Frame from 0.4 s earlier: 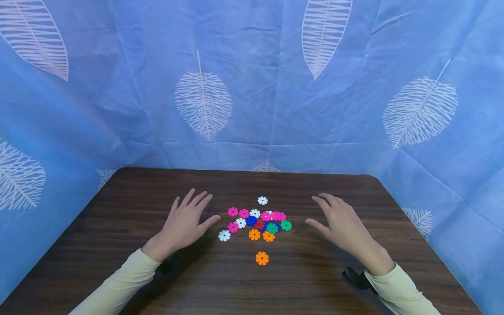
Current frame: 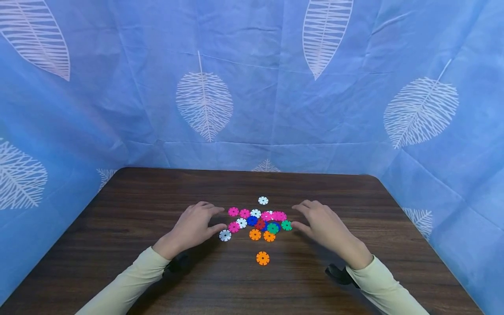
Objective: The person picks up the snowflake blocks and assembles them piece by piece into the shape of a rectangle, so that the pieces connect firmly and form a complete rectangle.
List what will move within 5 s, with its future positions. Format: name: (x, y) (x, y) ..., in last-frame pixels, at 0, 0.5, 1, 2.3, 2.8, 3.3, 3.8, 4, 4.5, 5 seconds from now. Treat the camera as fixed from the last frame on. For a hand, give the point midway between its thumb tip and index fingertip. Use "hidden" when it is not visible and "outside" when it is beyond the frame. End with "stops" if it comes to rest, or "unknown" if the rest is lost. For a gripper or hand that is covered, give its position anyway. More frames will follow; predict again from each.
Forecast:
pink snowflake block: (234, 227) (234, 227) (235, 227) (242, 213) (246, 215) stops
green snowflake block: (272, 228) (272, 228) (272, 228) (261, 215) (259, 213) stops
left hand: (231, 220) (239, 227) (241, 229) (248, 211) (251, 213) stops
right hand: (298, 218) (282, 227) (277, 229) (269, 217) (268, 215) (267, 218) stops

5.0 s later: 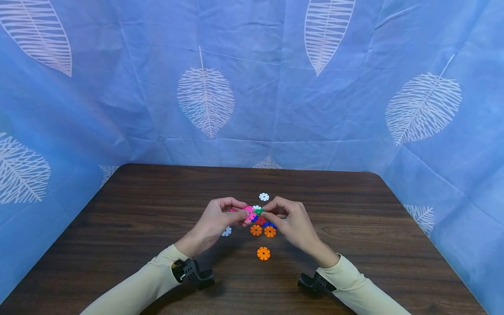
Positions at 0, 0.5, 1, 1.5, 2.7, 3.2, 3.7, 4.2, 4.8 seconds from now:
pink snowflake block: (250, 213) (250, 215) (250, 211) (247, 209) (249, 212) (246, 207) (240, 204) (238, 204) (235, 206)
green snowflake block: (258, 211) (258, 213) (259, 209) (259, 204) (257, 209) (254, 203) (241, 192) stops
left hand: (254, 210) (254, 212) (253, 208) (250, 204) (252, 208) (249, 202) (246, 196) stops
right hand: (268, 214) (266, 216) (267, 212) (270, 208) (265, 213) (269, 205) (287, 193) (291, 203) (292, 219)

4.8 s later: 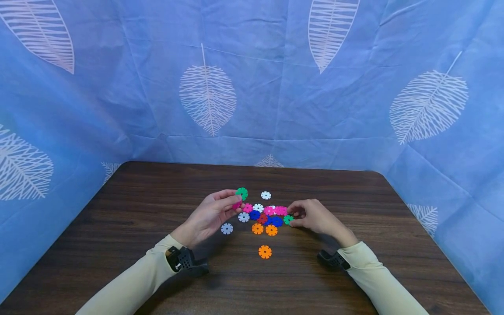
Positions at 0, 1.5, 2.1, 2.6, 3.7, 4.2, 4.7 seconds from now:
pink snowflake block: (236, 205) (235, 209) (235, 209) (235, 210) (237, 214) (240, 213) (242, 218)
green snowflake block: (242, 193) (244, 199) (244, 200) (245, 201) (246, 205) (251, 207) (255, 213)
green snowflake block: (288, 220) (290, 222) (290, 221) (290, 214) (280, 208) (272, 208) (269, 211)
left hand: (246, 195) (247, 198) (247, 198) (249, 198) (250, 200) (254, 202) (259, 208)
right hand: (294, 218) (295, 220) (294, 221) (293, 215) (285, 207) (279, 209) (275, 211)

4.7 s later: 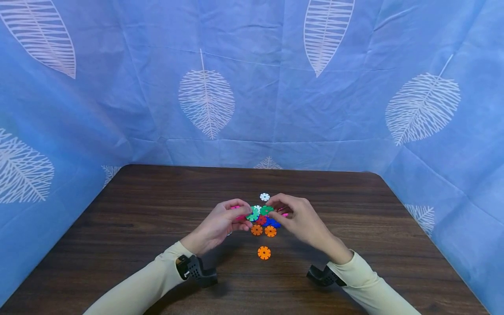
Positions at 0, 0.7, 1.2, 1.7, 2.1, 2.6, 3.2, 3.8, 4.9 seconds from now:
green snowflake block: (254, 214) (254, 218) (253, 219) (253, 221) (252, 218) (248, 212) (246, 208) (245, 211) (243, 217)
green snowflake block: (266, 210) (265, 216) (264, 217) (260, 218) (262, 216) (258, 207) (253, 204) (253, 206) (253, 208)
left hand: (257, 209) (259, 212) (259, 213) (260, 214) (259, 212) (254, 205) (251, 198) (252, 201) (255, 206)
right hand: (274, 212) (272, 218) (271, 220) (269, 221) (270, 219) (274, 211) (277, 218) (278, 233) (279, 237)

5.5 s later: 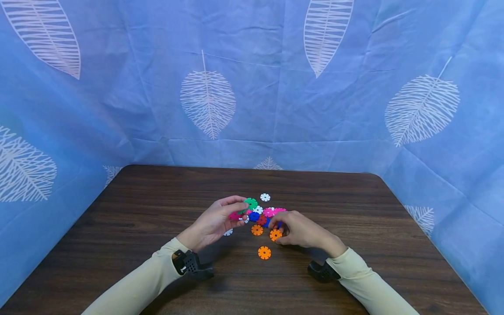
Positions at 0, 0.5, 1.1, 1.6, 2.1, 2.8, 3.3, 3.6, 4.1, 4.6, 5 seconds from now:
pink snowflake block: (234, 216) (234, 216) (234, 219) (235, 220) (234, 213) (234, 214) (234, 214) (234, 214) (235, 216) (236, 232) (234, 236)
green snowflake block: (243, 212) (242, 212) (243, 214) (244, 213) (245, 211) (245, 212) (244, 212) (245, 213) (244, 214) (247, 229) (245, 232)
green snowflake block: (251, 204) (251, 204) (253, 206) (253, 208) (257, 212) (256, 213) (257, 213) (256, 213) (255, 214) (252, 223) (250, 226)
orange snowflake block: (276, 234) (275, 232) (274, 217) (271, 211) (270, 211) (268, 213) (267, 214) (268, 214) (266, 213) (264, 216) (261, 219)
left hand: (253, 201) (253, 202) (255, 205) (257, 208) (260, 212) stops
right hand: (278, 236) (278, 232) (279, 217) (277, 212) (275, 213) (272, 214) (272, 213) (272, 213) (271, 213) (269, 215) (266, 218)

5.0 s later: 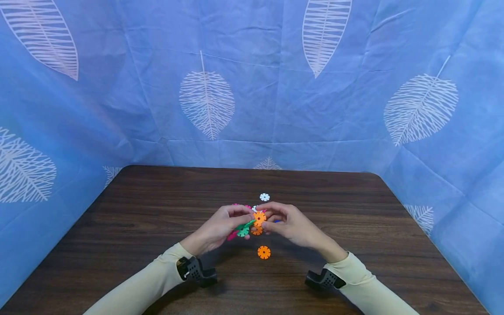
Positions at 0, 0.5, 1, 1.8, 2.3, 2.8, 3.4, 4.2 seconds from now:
green snowflake block: (243, 231) (236, 223) (236, 222) (235, 223) (236, 219) stops
green snowflake block: (249, 225) (242, 215) (242, 216) (242, 212) (243, 211) (245, 213) stops
orange snowflake block: (260, 218) (251, 209) (252, 207) (249, 208) (253, 209) (256, 212) stops
orange snowflake block: (264, 252) (264, 252) (263, 252) (263, 250) (263, 233) (271, 211) stops
left hand: (260, 215) (252, 205) (252, 204) (254, 208) (258, 210) (260, 213) stops
right hand: (265, 217) (267, 243) (268, 251) (268, 251) (270, 235) (277, 212) stops

